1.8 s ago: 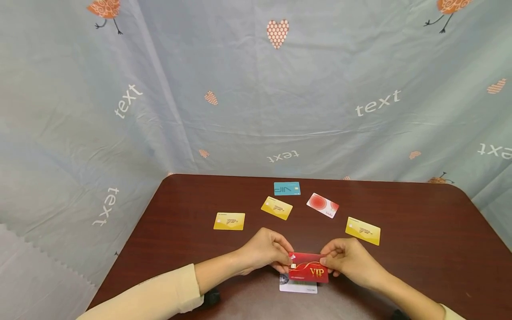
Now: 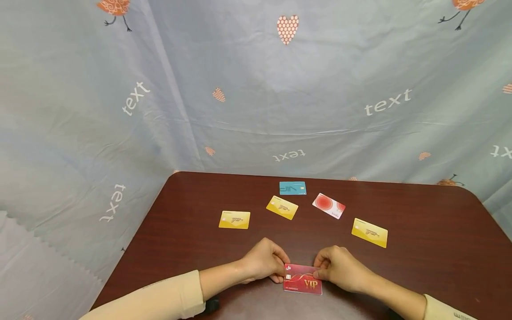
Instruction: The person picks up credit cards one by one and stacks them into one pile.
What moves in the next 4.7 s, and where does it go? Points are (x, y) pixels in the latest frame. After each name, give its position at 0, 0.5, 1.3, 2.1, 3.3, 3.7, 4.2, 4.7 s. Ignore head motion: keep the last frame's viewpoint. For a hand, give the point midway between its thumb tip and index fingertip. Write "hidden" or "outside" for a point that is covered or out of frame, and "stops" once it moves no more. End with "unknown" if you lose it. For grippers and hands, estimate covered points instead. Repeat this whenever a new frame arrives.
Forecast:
left hand: (279, 270) (278, 273) (278, 272) (276, 267) (238, 222) (222, 212) (214, 208) (214, 210)
right hand: (302, 273) (303, 274) (304, 275) (302, 262) (268, 226) (258, 218) (247, 212) (240, 212)

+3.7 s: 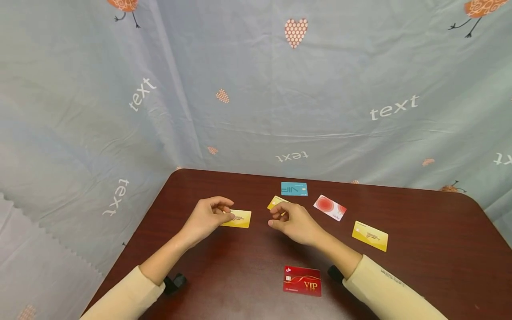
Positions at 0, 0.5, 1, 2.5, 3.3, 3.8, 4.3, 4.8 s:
right hand: (259, 218) (249, 211) (241, 211) (237, 218) (236, 218) (237, 217) (238, 212) (244, 211)

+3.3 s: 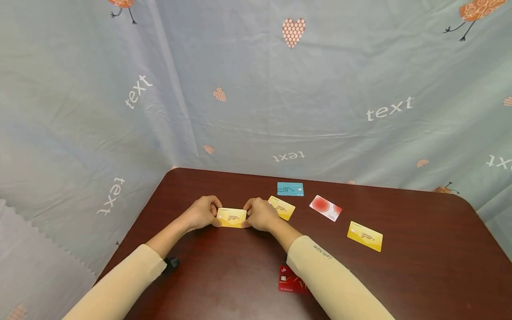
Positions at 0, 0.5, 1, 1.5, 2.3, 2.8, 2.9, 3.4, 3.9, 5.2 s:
yellow card: (231, 218) (231, 219) (231, 216) (237, 217) (253, 223) (265, 227) (267, 228) (274, 235) (285, 244) (296, 265)
left hand: (212, 216) (210, 213) (212, 210) (217, 210) (232, 215) (244, 221) (245, 222) (253, 227) (262, 236) (272, 256)
right hand: (233, 217) (233, 216) (234, 212) (240, 211) (256, 215) (269, 220) (271, 221) (279, 228) (288, 237) (300, 259)

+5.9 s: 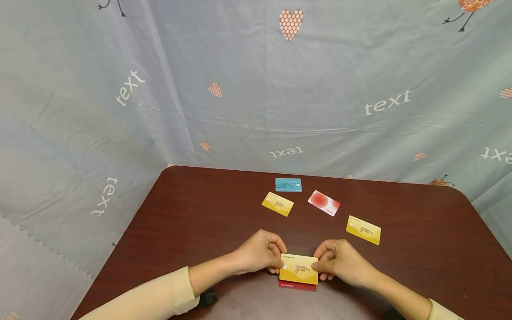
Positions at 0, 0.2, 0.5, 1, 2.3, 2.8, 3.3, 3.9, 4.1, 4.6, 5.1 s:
left hand: (274, 260) (274, 263) (274, 266) (272, 267) (272, 268) (271, 263) (271, 246) (292, 228) (301, 226) (322, 225) (336, 223)
right hand: (302, 262) (301, 265) (302, 269) (300, 269) (299, 271) (299, 267) (302, 252) (320, 240) (327, 239) (349, 236) (361, 234)

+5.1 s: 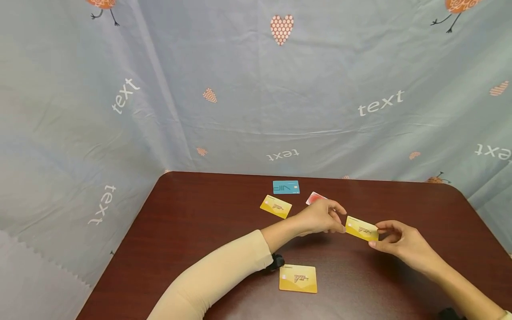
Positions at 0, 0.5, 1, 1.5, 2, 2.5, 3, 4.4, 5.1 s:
yellow card: (362, 229) (362, 229) (363, 229) (363, 229) (364, 229) (366, 229) (366, 230) (346, 225) (328, 228)
left hand: (333, 224) (338, 220) (339, 224) (337, 225) (337, 225) (336, 225) (336, 225) (320, 215) (304, 218)
right hand: (359, 234) (366, 230) (364, 233) (362, 233) (364, 234) (363, 233) (364, 230) (346, 220) (330, 221)

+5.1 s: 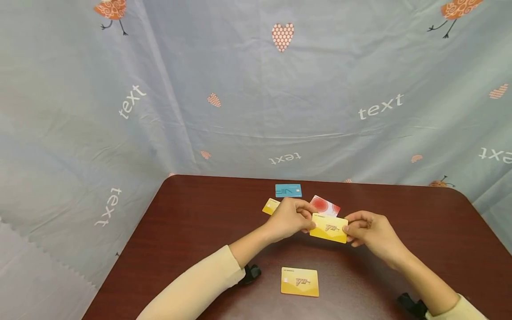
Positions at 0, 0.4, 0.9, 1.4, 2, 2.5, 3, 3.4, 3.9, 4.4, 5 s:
yellow card: (329, 228) (318, 235) (307, 250) (303, 266) (300, 278) stops
left hand: (306, 220) (294, 229) (283, 243) (279, 258) (277, 270) (276, 272) (275, 273) (275, 273) (275, 273) (275, 273) (276, 264)
right hand: (332, 224) (321, 231) (309, 244) (304, 258) (301, 270) (302, 274) (301, 276) (300, 276) (300, 276) (300, 276) (299, 268)

